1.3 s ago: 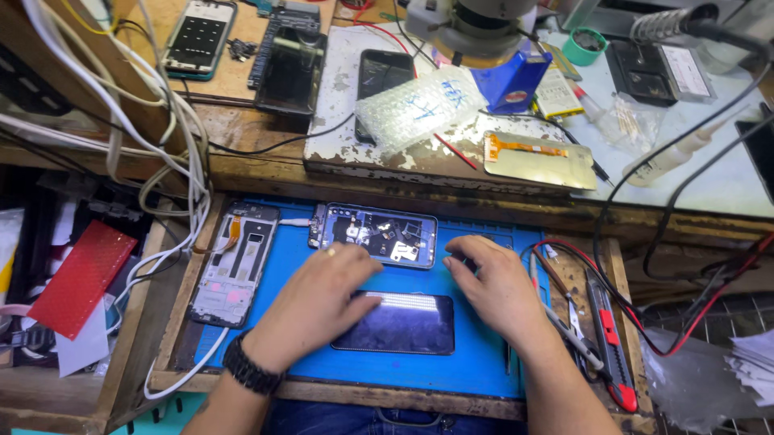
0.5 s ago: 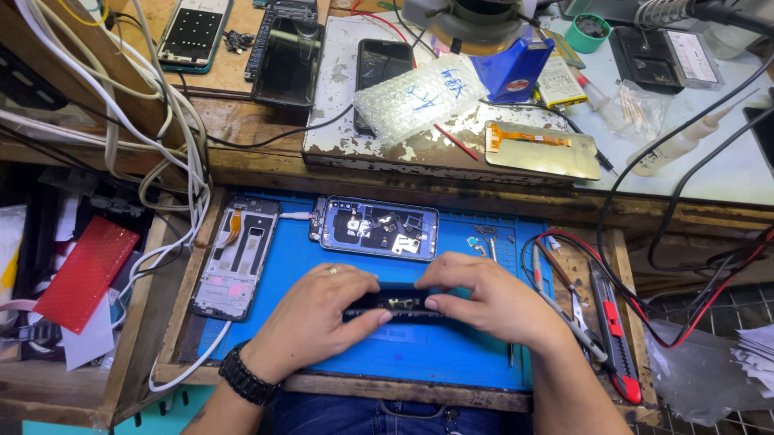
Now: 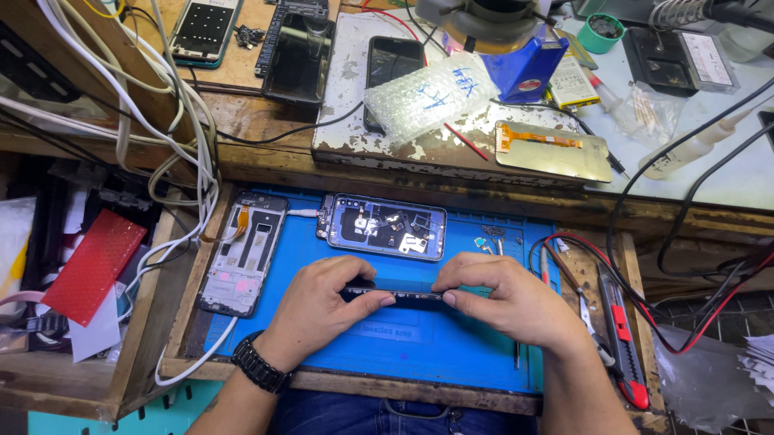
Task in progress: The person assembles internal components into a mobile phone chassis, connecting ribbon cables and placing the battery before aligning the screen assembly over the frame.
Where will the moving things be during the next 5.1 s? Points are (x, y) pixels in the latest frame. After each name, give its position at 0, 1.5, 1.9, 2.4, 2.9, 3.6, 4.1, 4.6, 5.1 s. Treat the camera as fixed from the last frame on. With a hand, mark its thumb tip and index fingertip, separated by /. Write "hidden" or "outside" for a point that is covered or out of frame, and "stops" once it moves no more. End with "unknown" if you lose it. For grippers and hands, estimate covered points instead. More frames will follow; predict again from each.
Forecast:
black curved tweezers: (516, 352) (516, 352) (516, 352) (516, 352) (516, 352) (525, 309) (507, 319) (449, 312) (449, 310)
left hand: (389, 302)/(369, 282) (380, 282)/(375, 280) (399, 296)/(391, 274) (425, 297)/(400, 280) (425, 308)/(403, 271) (404, 335)/(404, 266) stops
right hand: (448, 300)/(439, 293) (451, 296)/(434, 275) (446, 289)/(430, 269) (447, 292)/(430, 271) (448, 296)/(434, 268) (513, 309)/(530, 287) (496, 311)/(495, 288) (440, 313)/(442, 290) (440, 310)/(442, 289)

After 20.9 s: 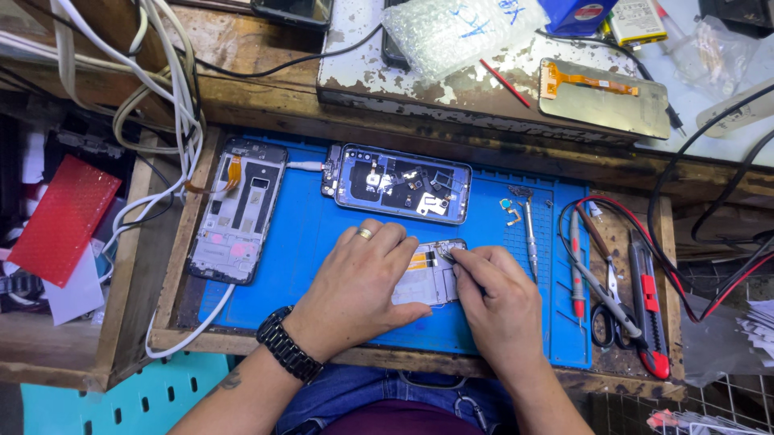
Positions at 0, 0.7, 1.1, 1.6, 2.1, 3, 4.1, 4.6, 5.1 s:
phone screen assembly with metal frame: (412, 275) (418, 279) (421, 281) (420, 281) (422, 282) (442, 293) (440, 291) (430, 268) (429, 271)
black curved tweezers: (472, 279) (487, 276) (463, 273) (454, 262) (472, 246) (553, 316) (593, 366) (574, 334) (589, 363)
left hand: (424, 315)/(414, 248) (424, 321)/(423, 249) (421, 324)/(428, 256) (420, 322)/(427, 254) (416, 321)/(430, 252) (418, 307)/(431, 277) (412, 303)/(420, 283) (403, 275)/(413, 258) (412, 280)/(414, 263)
right hand: (458, 269)/(453, 252) (464, 274)/(472, 247) (459, 276)/(455, 252) (463, 270)/(460, 253) (466, 254)/(467, 246) (544, 318)/(535, 298) (515, 336)/(524, 305) (532, 344)/(515, 309) (577, 352)/(558, 322)

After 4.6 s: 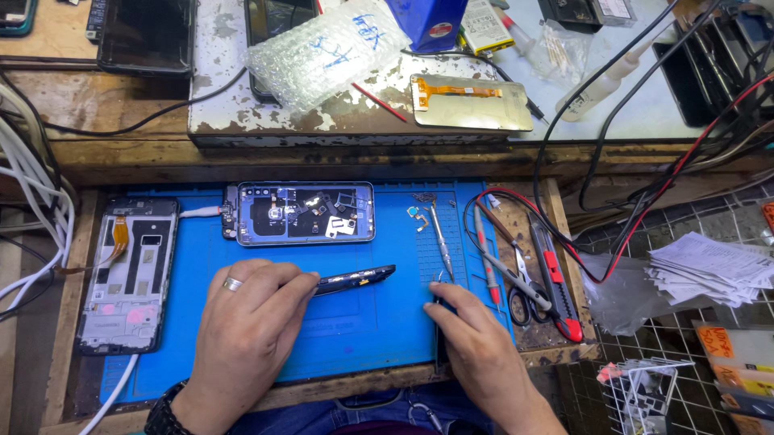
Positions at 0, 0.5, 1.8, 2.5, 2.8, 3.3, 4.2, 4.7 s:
phone screen assembly with metal frame: (333, 284) (332, 287) (329, 303) (324, 287) (323, 290) (323, 304) stops
black curved tweezers: (443, 317) (455, 339) (455, 339) hidden hidden hidden hidden hidden
brown-handled blade tool: (499, 226) (499, 226) (519, 248) (431, 281) (425, 287) (433, 288) (426, 301) hidden
left hand: (308, 296)/(313, 279) (318, 299)/(314, 283) (314, 314)/(310, 295) (313, 298)/(308, 280) (314, 300)/(310, 283) (314, 307)/(307, 293) (311, 302)/(307, 290) (308, 305)/(303, 293)
right hand: (453, 333)/(429, 304) (492, 331)/(470, 307) (499, 261)/(508, 238) (404, 292)/(415, 274) (402, 296)/(412, 277) (410, 291)/(420, 279) (404, 299)/(403, 288) (476, 280)/(460, 273)

